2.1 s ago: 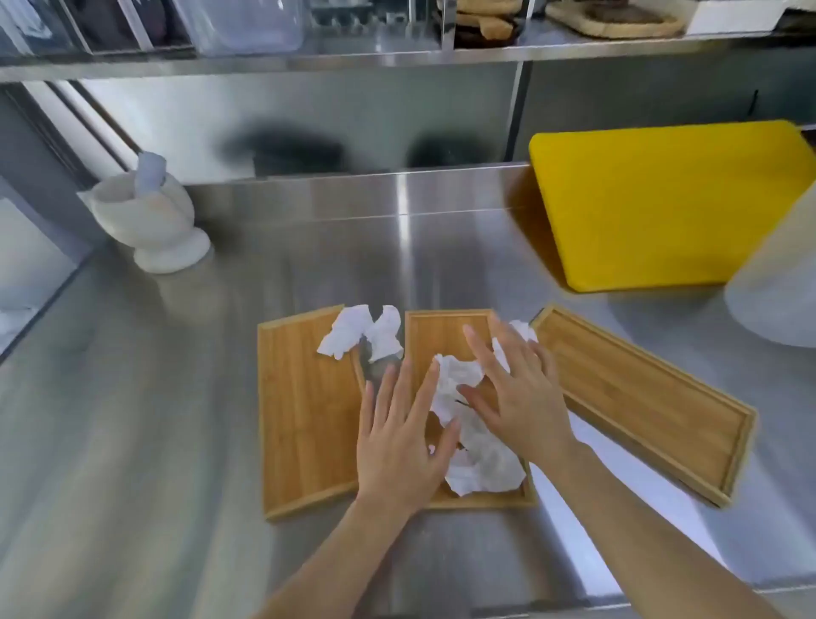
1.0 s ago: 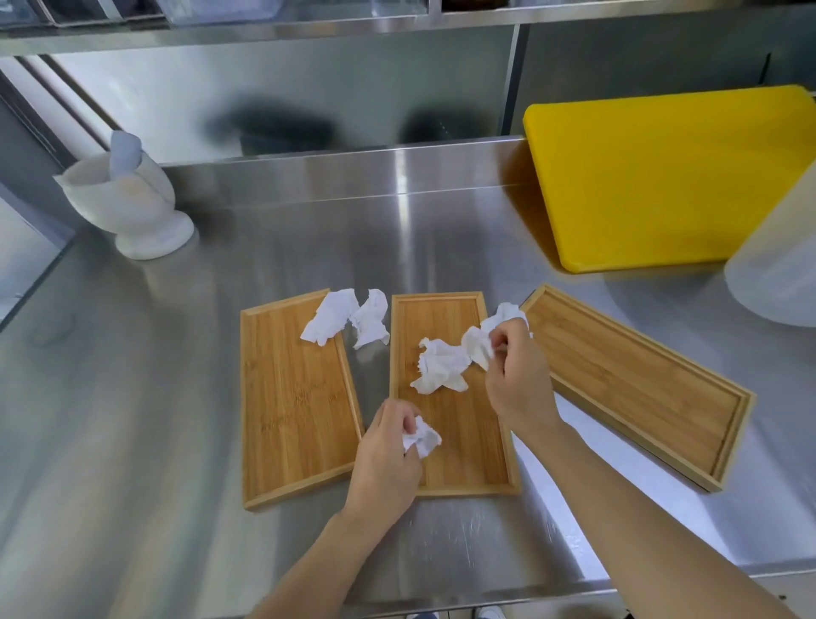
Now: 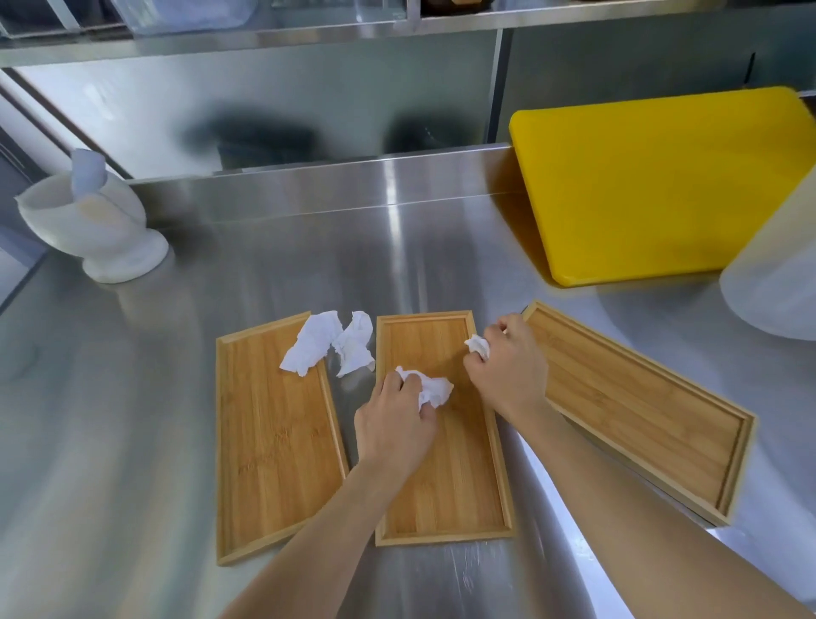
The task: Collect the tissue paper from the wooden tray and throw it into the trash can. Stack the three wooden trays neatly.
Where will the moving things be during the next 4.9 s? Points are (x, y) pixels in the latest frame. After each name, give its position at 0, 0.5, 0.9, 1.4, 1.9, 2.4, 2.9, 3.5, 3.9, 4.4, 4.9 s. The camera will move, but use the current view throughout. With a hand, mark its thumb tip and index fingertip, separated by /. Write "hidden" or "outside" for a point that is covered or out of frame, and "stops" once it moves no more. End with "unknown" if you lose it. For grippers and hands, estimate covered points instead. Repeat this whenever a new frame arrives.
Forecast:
crumpled white tissue: (479, 346) (404, 322) (431, 373) (437, 373) hidden hidden hidden hidden hidden hidden hidden
crumpled white tissue: (311, 342) (311, 342) (319, 335) (324, 362) (430, 376) (764, 563) outside outside hidden hidden hidden
crumpled white tissue: (353, 343) (353, 343) (353, 339) (371, 338) (533, 359) outside outside outside hidden hidden hidden
left hand: (425, 386)/(417, 365) (302, 346)/(294, 340) (332, 361)/(321, 334) (325, 345)/(308, 346) (419, 358)/(425, 355) (811, 534)/(793, 544) outside outside outside outside (799, 455)/(750, 396)
right hand: (473, 347)/(484, 340) (395, 321)/(399, 315) (347, 345)/(364, 339) (373, 336)/(379, 336) (528, 350)/(540, 343) outside outside outside outside outside outside

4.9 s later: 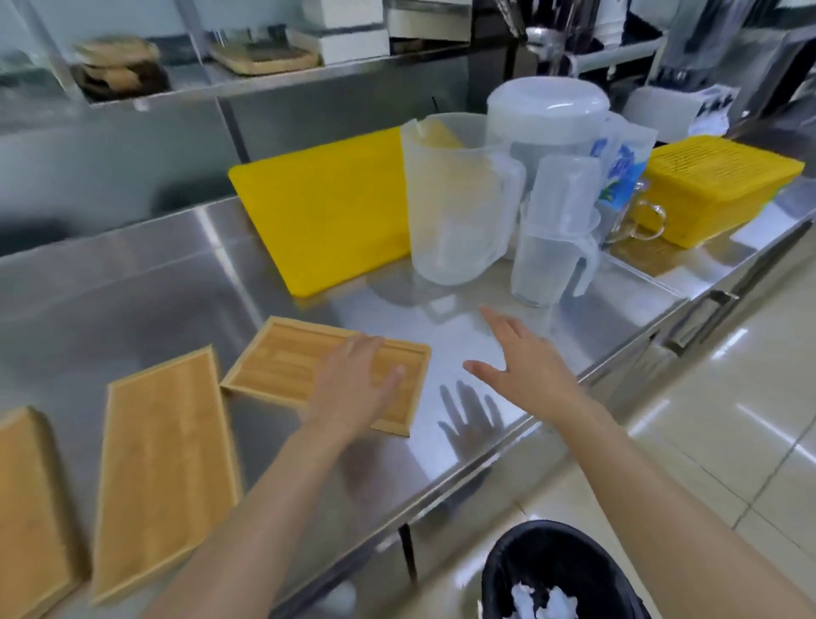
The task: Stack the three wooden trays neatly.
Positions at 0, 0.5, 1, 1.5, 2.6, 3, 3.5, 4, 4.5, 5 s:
rectangular wooden tray: (329, 373) (329, 373) (330, 380) (344, 395) (288, 384) (184, 425) (164, 451) (140, 454) (144, 456) (126, 459)
left hand: (400, 361)/(380, 333) (353, 429)/(337, 387) (333, 376)/(305, 361) (303, 400)/(306, 398) (222, 392)/(224, 408) (110, 460)/(116, 460) (91, 492)/(90, 496) (112, 557)/(93, 536) (132, 573)/(95, 580) (35, 507)/(46, 488)
right hand: (464, 356)/(481, 301) (395, 376)/(411, 332) (389, 386)/(409, 390) (376, 390)/(392, 392) (337, 370)/(352, 387) (231, 399)/(246, 420) (210, 422)/(231, 439) (183, 515)/(218, 451) (196, 548)/(224, 446) (205, 430)/(234, 404)

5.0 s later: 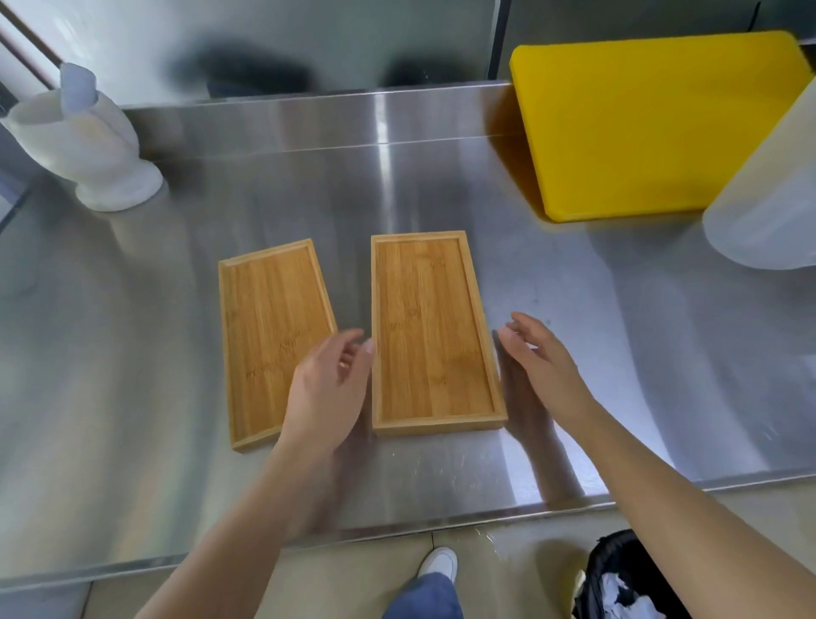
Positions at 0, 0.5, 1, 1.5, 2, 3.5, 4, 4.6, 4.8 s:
rectangular wooden tray: (432, 327) (435, 327) (442, 422) stops
rectangular wooden tray: (277, 341) (277, 341) (277, 341) (286, 337) (281, 340) (432, 302) (428, 314) stops
left hand: (369, 338)/(362, 323) (384, 298)/(376, 288) (339, 288)/(317, 280) (259, 355)/(242, 354) (224, 355)/(245, 361) (370, 331)/(357, 352) (381, 331)/(378, 360) (438, 429)/(374, 337) (439, 430)/(375, 339)
right hand: (498, 328)/(505, 311) (468, 289)/(479, 280) (453, 267)/(472, 243) (297, 333)/(336, 304) (278, 313)/(327, 311) (486, 306)/(480, 304) (480, 322)/(483, 311) (453, 440)/(487, 318) (452, 434)/(489, 320)

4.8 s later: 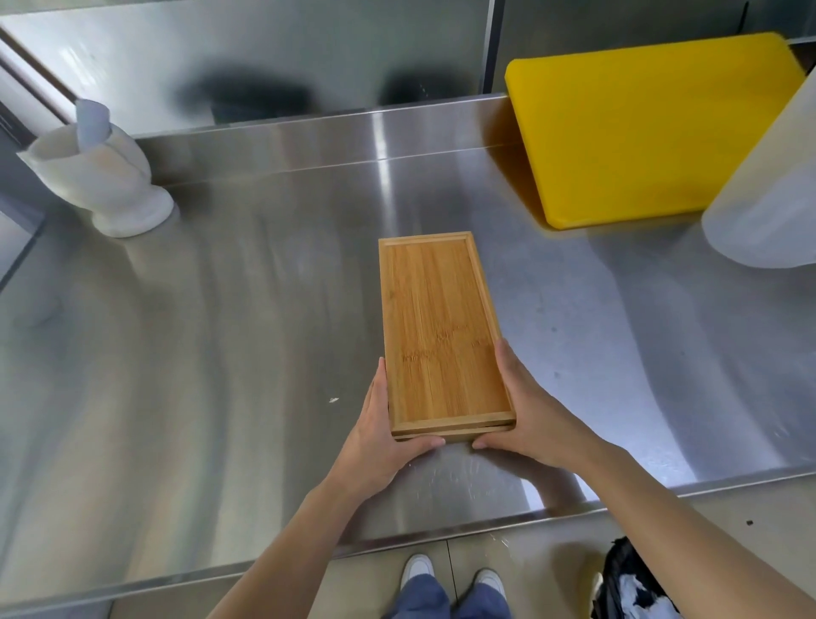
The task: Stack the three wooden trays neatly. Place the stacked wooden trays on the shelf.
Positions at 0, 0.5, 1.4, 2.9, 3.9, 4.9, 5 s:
rectangular wooden tray: (455, 433) (455, 433) (455, 433) (463, 425) outside outside outside
rectangular wooden tray: (458, 439) (458, 439) (458, 439) (459, 441) (369, 69) outside outside
rectangular wooden tray: (441, 328) (443, 331) (445, 330) (448, 322) outside outside outside
left hand: (453, 438)/(386, 351) (448, 436)/(383, 359) (391, 356)/(396, 366) (408, 375)/(418, 385) outside outside outside
right hand: (465, 441)/(497, 330) (466, 440)/(507, 332) (509, 342)/(497, 343) (501, 330)/(485, 341) outside outside outside

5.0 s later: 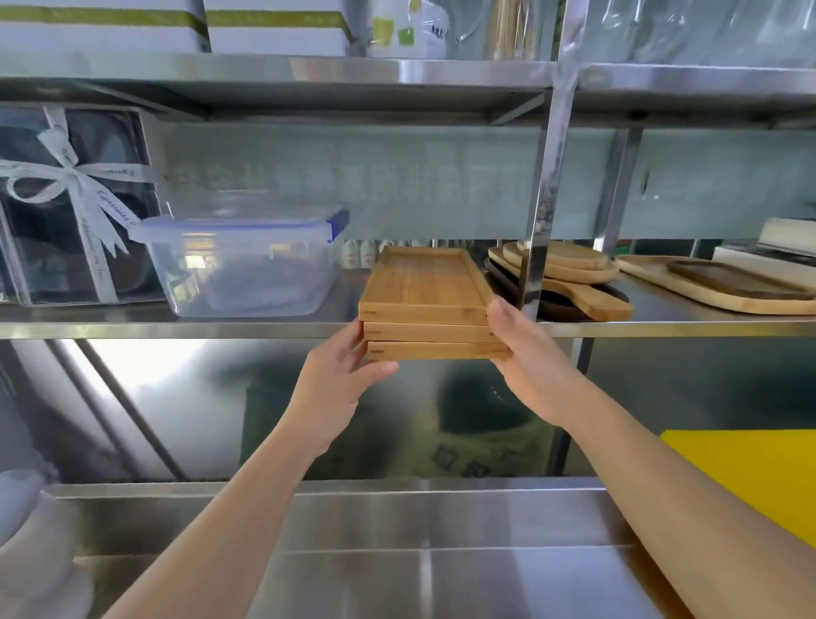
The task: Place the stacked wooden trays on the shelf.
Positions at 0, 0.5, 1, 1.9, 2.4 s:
rectangular wooden tray: (431, 332) (431, 326) (425, 307) stops
rectangular wooden tray: (433, 350) (431, 343) (424, 322) stops
rectangular wooden tray: (427, 283) (427, 278) (422, 270) stops
left hand: (396, 361)/(390, 317) (385, 332)/(385, 312) (374, 307)/(377, 299) (375, 298)/(352, 266) (373, 298)/(363, 274)
right hand: (474, 302)/(459, 294) (468, 339)/(461, 309) (459, 318)/(466, 309) (463, 300)/(472, 282) (462, 300)/(471, 276)

